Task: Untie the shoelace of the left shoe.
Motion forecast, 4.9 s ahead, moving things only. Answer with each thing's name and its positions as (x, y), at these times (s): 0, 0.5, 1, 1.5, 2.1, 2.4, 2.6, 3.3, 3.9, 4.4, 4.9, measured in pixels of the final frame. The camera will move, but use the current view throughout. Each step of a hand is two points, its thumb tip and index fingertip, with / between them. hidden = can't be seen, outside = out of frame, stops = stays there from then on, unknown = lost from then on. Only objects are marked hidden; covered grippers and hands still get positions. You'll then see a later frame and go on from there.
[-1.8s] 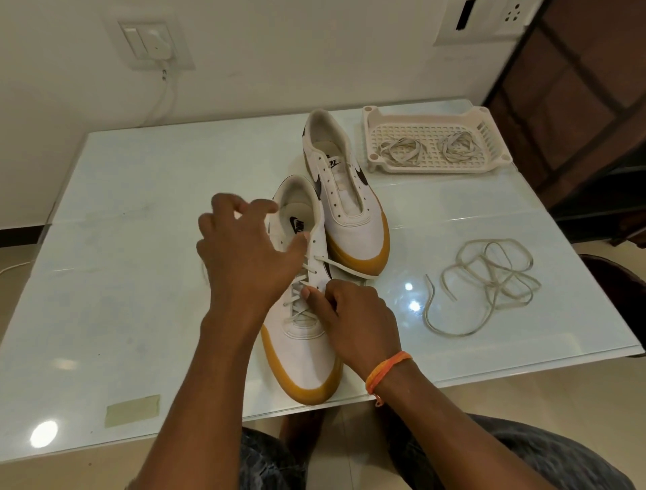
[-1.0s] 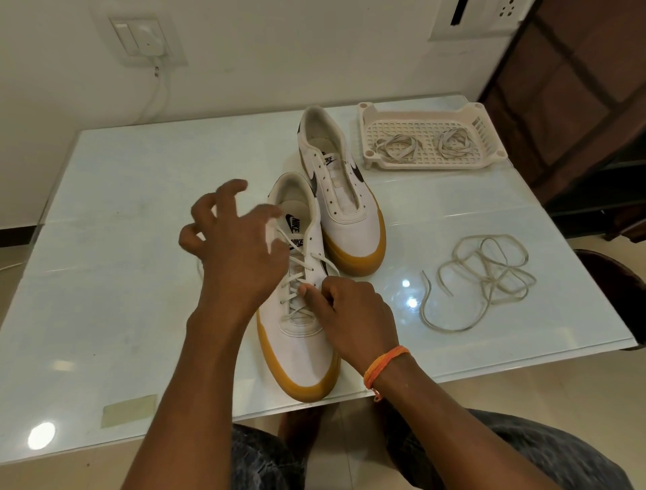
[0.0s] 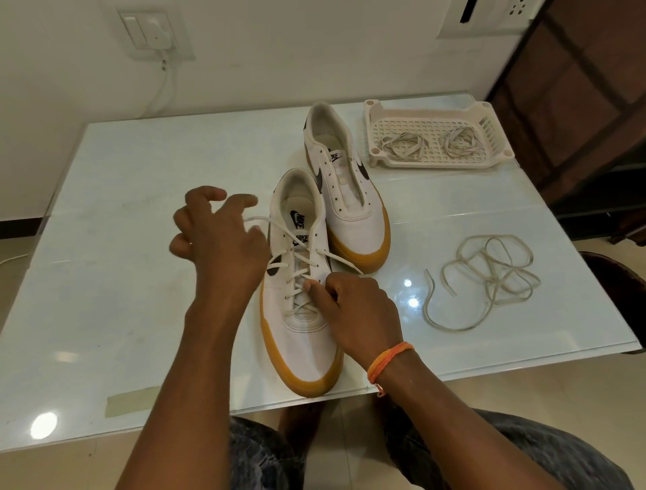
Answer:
white shoelace: (296, 258) (300, 259) (290, 260) (273, 266) (279, 261) (293, 261) (300, 260) (304, 259) stops
left hand: (252, 229)/(255, 205) (260, 214)/(267, 215) (229, 242)/(232, 231) (219, 278)/(223, 273) (302, 289)/(293, 284) (302, 289)/(288, 301) (301, 300)/(295, 301) (333, 330)/(294, 290) (331, 334)/(285, 291) (328, 327)/(284, 294) (332, 327)/(285, 292)
right hand: (306, 277)/(331, 307) (305, 278)/(331, 308) (305, 279)/(329, 309) (305, 279)/(326, 300) (309, 261)/(305, 258) (320, 245)/(310, 254) (325, 242)/(319, 235) (347, 244)/(342, 237) (355, 233)/(347, 238) (322, 250)/(319, 241) (344, 231)/(347, 194)

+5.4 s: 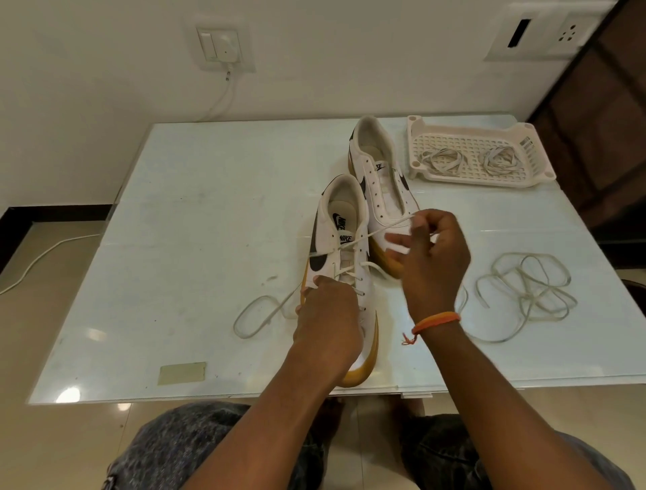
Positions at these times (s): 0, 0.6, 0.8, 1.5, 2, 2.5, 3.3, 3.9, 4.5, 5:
white shoelace: (351, 255) (346, 261) (349, 266) (366, 255) (368, 267) (361, 267) (351, 276) (351, 271) (335, 267) (347, 273)
left hand: (366, 326)/(331, 290) (360, 318)/(339, 296) (362, 296)/(330, 290) (328, 249)/(324, 275) (341, 253)/(345, 239) (340, 255)/(346, 263) (336, 258)/(320, 254) (338, 260)/(340, 238) (289, 236)/(287, 224) (333, 253)/(338, 246)
right hand: (418, 217)/(411, 219) (347, 253)/(349, 233) (349, 259)/(348, 245) (401, 229)/(394, 230) (405, 233)/(411, 208) (349, 278)/(369, 287) (348, 278)/(372, 292) (348, 278)/(371, 291) (353, 282)/(369, 316) (352, 284)/(367, 314)

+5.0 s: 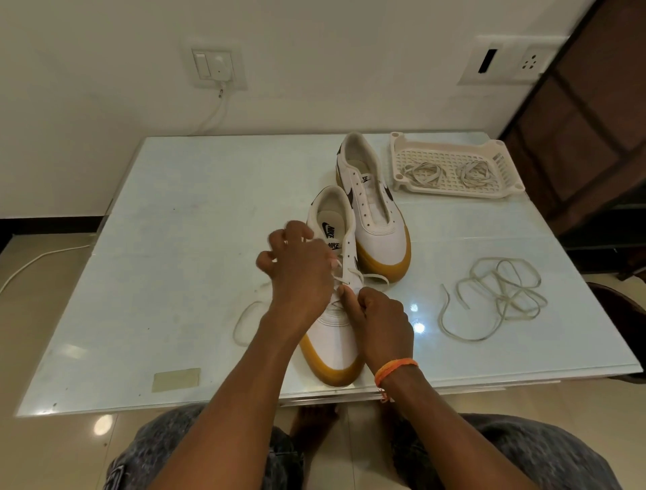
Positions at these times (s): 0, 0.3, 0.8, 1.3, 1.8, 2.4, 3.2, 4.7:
white shoelace: (337, 278) (325, 270) (338, 280) (324, 272) (340, 279) (332, 279) (310, 282) (291, 295)
left hand: (324, 259)/(328, 252) (280, 242)/(282, 225) (324, 270)/(322, 246) (291, 247)/(284, 225) (332, 269)/(330, 249) (314, 263)/(317, 265) (252, 272)/(250, 265) (359, 330)/(329, 277)
right hand: (342, 288)/(356, 316) (343, 287)/(359, 318) (342, 287)/(355, 316) (342, 286)/(356, 316) (343, 286)/(355, 315) (335, 283)/(359, 266) (341, 288)/(350, 257) (330, 272)/(343, 268)

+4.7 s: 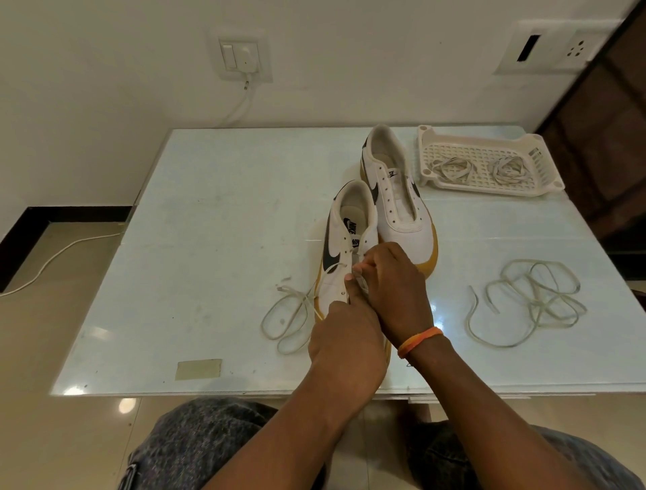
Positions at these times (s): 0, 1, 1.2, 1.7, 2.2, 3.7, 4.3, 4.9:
white shoelace: (313, 291) (355, 280) (357, 282) (355, 280) (351, 279) (348, 275) (350, 278) (353, 271)
left hand: (382, 330)/(352, 274) (337, 258)/(336, 271) (333, 262)/(335, 249) (341, 251)/(340, 253) (334, 256)/(329, 270) (346, 245)/(339, 255) (347, 265)/(344, 273) (343, 255)/(344, 256)
right hand: (353, 269)/(367, 266) (359, 270)/(368, 271) (367, 264)/(372, 270) (359, 265)/(362, 259) (352, 271)/(357, 255) (344, 255)/(350, 252) (346, 264)/(349, 259) (355, 247)/(359, 243)

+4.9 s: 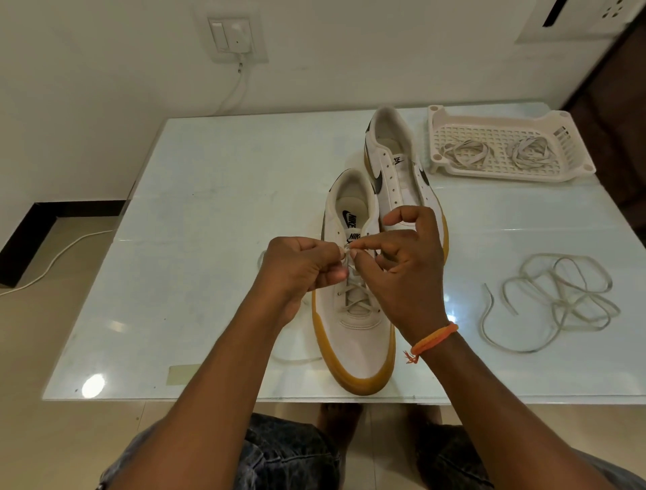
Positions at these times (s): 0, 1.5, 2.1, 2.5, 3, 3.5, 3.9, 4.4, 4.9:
white sneaker with gum sole: (353, 283) (353, 283) (353, 283) (353, 283) (352, 283) (351, 283) (352, 283) (351, 283) (375, 285)
white shoelace: (351, 271) (349, 275) (346, 274) (352, 272) (355, 279) (349, 281) (349, 279) (341, 282) (347, 282)
left hand: (340, 253)/(342, 254) (322, 244)/(316, 259) (311, 233)/(296, 241) (332, 246)/(341, 232) (333, 253)/(354, 244) (318, 252)/(338, 255) (314, 247)/(345, 246) (341, 277)/(334, 266) (329, 259)/(329, 268)
right hand: (354, 244)/(358, 240) (360, 254)/(357, 239) (361, 259)/(365, 261) (369, 248)/(369, 255) (354, 270)/(353, 263) (360, 260)/(360, 266) (361, 258)/(360, 264) (335, 266)/(344, 253) (363, 274)/(369, 261)

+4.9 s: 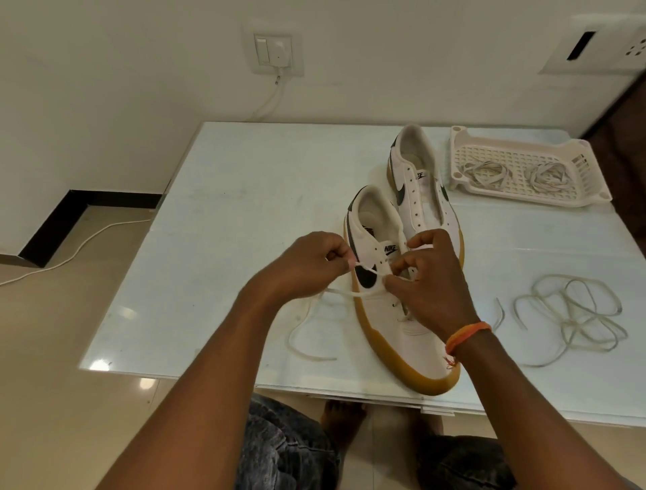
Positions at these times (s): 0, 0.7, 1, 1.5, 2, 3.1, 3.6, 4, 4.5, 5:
white shoelace: (368, 284) (326, 271) (326, 262) (366, 259) (371, 263) (371, 273) (376, 268) (371, 267) (381, 286) (385, 284)
left hand: (353, 261)/(352, 269) (304, 204)/(314, 209) (299, 181)/(309, 182) (371, 260)/(367, 241) (365, 265)/(370, 259) (367, 258)/(363, 257) (374, 257)/(375, 259) (355, 248)/(355, 252) (350, 242)/(361, 232) (355, 259)/(389, 241)
right hand: (382, 278)/(389, 266) (374, 261)/(376, 238) (367, 263)/(363, 255) (382, 256)/(379, 245) (378, 265)/(381, 245) (379, 267)/(394, 254) (383, 263)/(400, 251) (385, 264)/(393, 256) (427, 267)/(428, 255) (395, 286)/(400, 267)

